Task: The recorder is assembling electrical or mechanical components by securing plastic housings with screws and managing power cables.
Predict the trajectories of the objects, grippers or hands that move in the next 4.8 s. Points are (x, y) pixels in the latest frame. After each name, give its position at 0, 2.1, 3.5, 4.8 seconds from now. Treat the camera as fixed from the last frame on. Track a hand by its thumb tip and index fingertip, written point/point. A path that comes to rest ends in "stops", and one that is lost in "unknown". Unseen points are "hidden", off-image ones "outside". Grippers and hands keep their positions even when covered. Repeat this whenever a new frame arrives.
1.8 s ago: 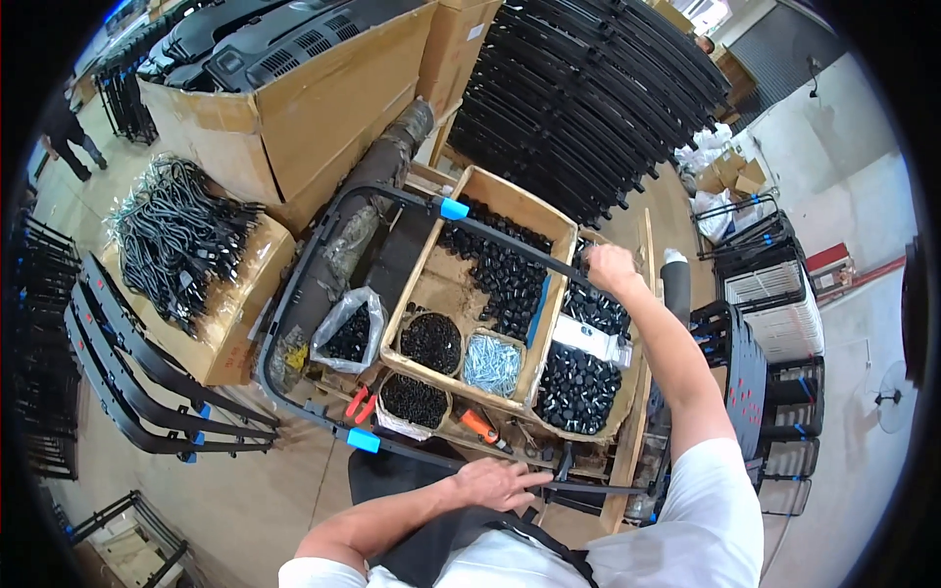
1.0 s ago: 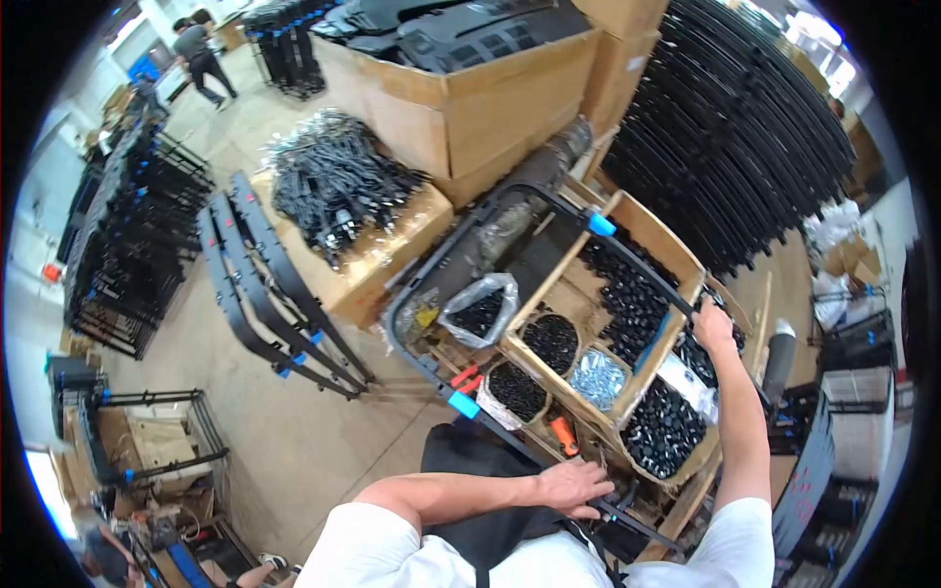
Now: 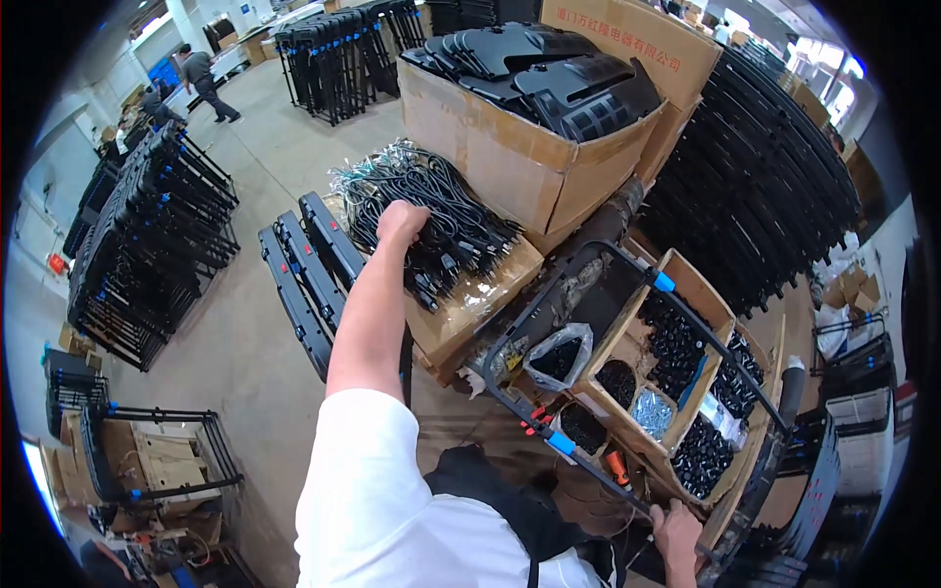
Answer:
black power cord: (418, 223) (603, 437) (617, 522) (495, 447)
left hand: (425, 211)/(413, 224) (581, 463)/(576, 467) (585, 478)/(602, 448) (504, 414)/(509, 425)
right hand: (659, 509)/(673, 516) (651, 471)/(647, 472) (624, 536)/(601, 532) (499, 458)/(488, 460)

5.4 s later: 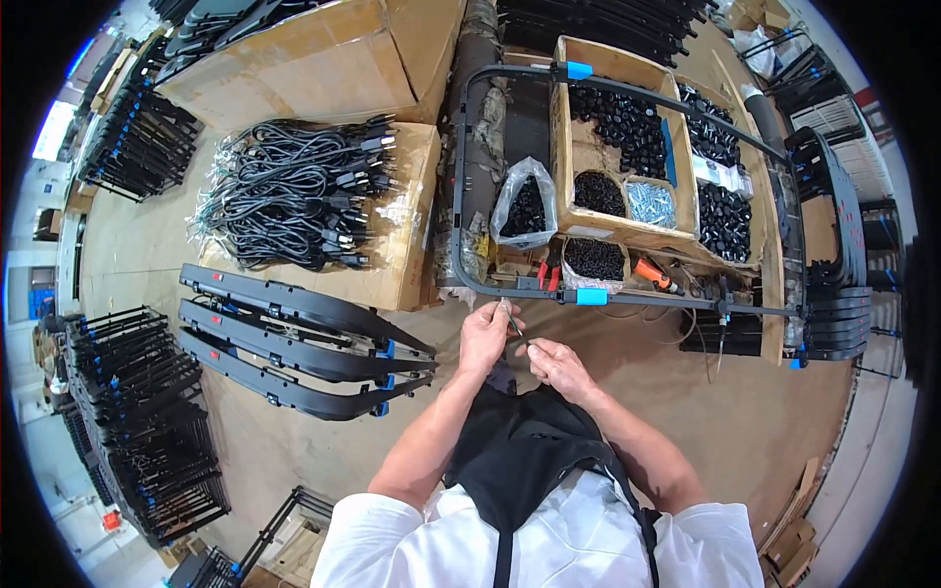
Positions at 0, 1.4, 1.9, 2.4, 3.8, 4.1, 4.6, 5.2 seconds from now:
black power cord: (520, 338) (515, 362) (517, 347) (515, 347) (493, 343) (502, 335) (505, 276) (494, 274)
left hand: (506, 304)/(517, 312) (502, 322)/(516, 321) (504, 321)/(511, 332) (503, 320)/(516, 323) (490, 364)/(496, 370) (495, 362)/(506, 366) (498, 316)/(508, 319) (501, 314)/(506, 316)
right hand: (531, 349)/(519, 357) (526, 361)/(515, 371) (510, 364)/(499, 375) (516, 363)/(505, 371) (520, 280)/(533, 282) (515, 237)/(517, 250) (521, 170)/(513, 182) (476, 224)/(491, 233)

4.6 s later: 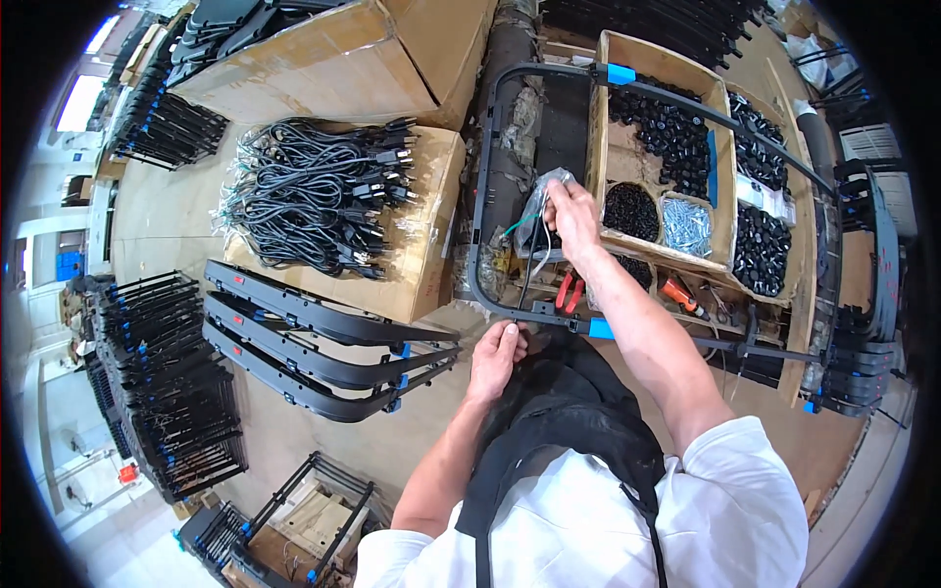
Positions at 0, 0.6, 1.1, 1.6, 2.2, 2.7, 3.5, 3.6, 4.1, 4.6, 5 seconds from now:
black power cord: (523, 291) (513, 287) (520, 283) (523, 284) (527, 281) (529, 285) (524, 318) (518, 317) (508, 326) stops
small black cord clip: hidden hidden hidden hidden (554, 212) (582, 305) (526, 329) (519, 317) (503, 327) stops
right hand: (549, 181)/(540, 192) (498, 236)/(513, 244) (560, 227)/(562, 230) (550, 238)/(556, 229) (555, 220)/(554, 209) (585, 300)/(589, 285) (539, 330)/(536, 319) (532, 329)/(527, 314) (513, 333)/(510, 321) (514, 338)/(506, 330) (514, 335)/(511, 330)

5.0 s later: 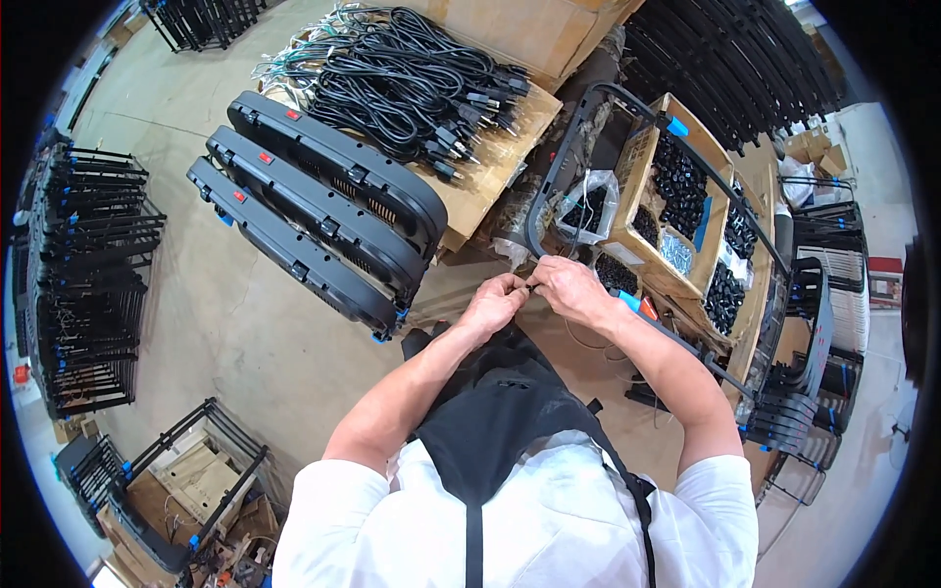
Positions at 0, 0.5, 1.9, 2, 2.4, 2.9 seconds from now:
black power cord: (529, 287) (531, 288) (531, 279) (530, 278) (537, 250) (563, 230)
red-handled pliers: (574, 269) (574, 269) (547, 328) (551, 331) (564, 330) (551, 317)
left hand: (526, 294)/(526, 294) (516, 298)/(515, 300) (523, 294)/(522, 298) (521, 293)/(520, 295) (536, 274)/(529, 283) (567, 247)/(546, 241)
right hand: (543, 289)/(539, 284) (537, 309)/(531, 297) (530, 360)/(550, 321) (533, 362)/(553, 319) (541, 358)/(565, 310) (526, 334)/(556, 298)

